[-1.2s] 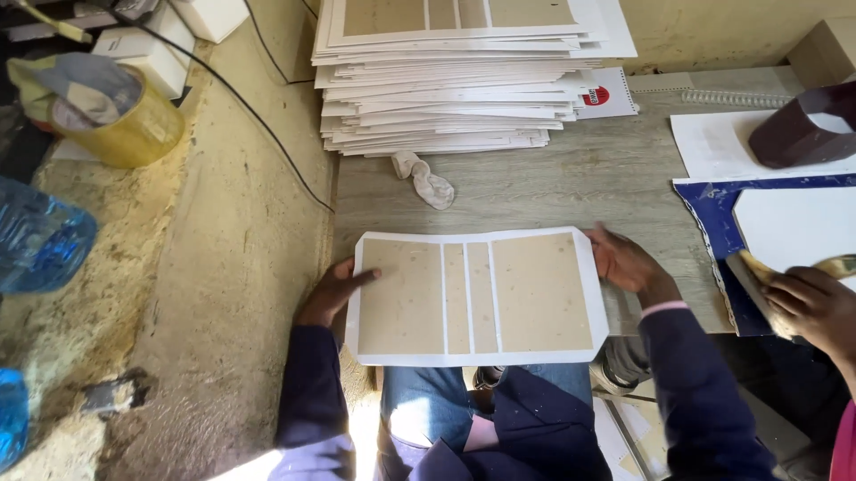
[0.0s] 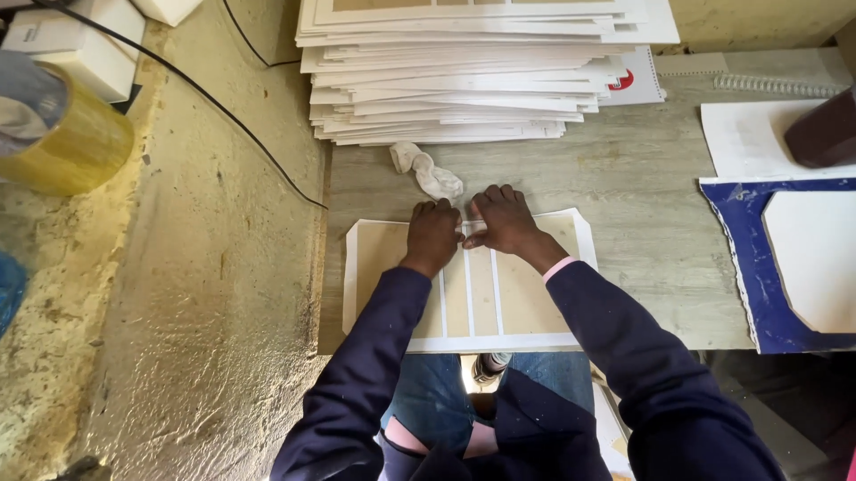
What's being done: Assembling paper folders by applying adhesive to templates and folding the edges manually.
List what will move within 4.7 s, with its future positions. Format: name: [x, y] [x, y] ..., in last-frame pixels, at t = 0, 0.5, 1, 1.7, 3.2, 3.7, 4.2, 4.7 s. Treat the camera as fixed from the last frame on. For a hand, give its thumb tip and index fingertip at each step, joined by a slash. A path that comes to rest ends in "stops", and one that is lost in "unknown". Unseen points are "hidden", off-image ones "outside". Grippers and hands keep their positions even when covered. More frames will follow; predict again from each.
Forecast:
white paper folder cover with brown cardboard panels: [471, 283] [472, 289] [473, 291] [471, 283] [469, 283] [465, 290] [465, 291] [459, 343]
crumpled white cloth rag: [428, 171] [428, 171] [428, 171] [428, 171] [467, 187] [364, 197] [409, 162] [421, 159]
left hand: [463, 237]/[457, 230] [466, 251]/[462, 221] [460, 245]/[459, 234] [441, 242]/[438, 226] [403, 239]/[401, 223] [412, 256]/[412, 249] [441, 358]/[434, 381] [379, 331]/[366, 334]
right hand: [466, 246]/[478, 215] [476, 252]/[472, 238] [472, 245]/[493, 224] [489, 241]/[513, 222] [460, 225]/[463, 222] [376, 223]/[377, 225] [451, 199]/[428, 165] [427, 268]/[421, 228]

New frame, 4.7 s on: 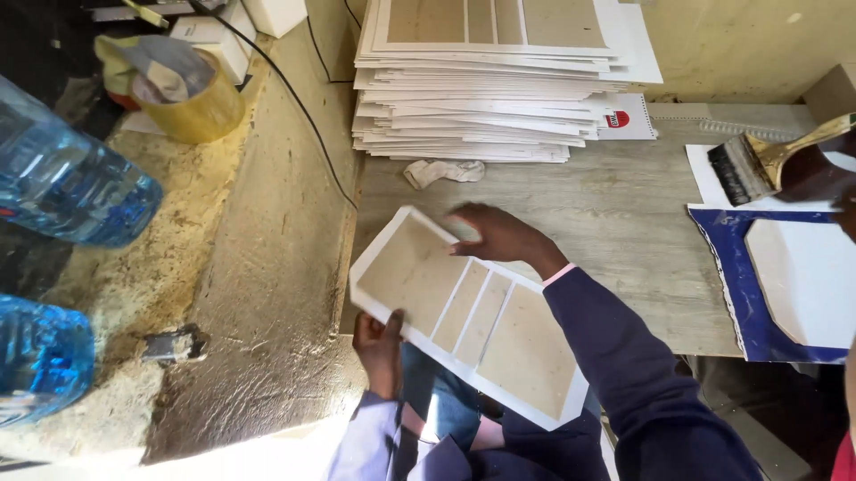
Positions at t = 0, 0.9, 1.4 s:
white paper folder cover with brown cardboard panels: [475, 315] [540, 250] [482, 264]
left hand: [400, 311]/[388, 314] [443, 284]/[436, 280] [413, 223]/[405, 216]
right hand: [450, 251]/[446, 220] [608, 142]/[607, 128] [522, 227]/[536, 216]

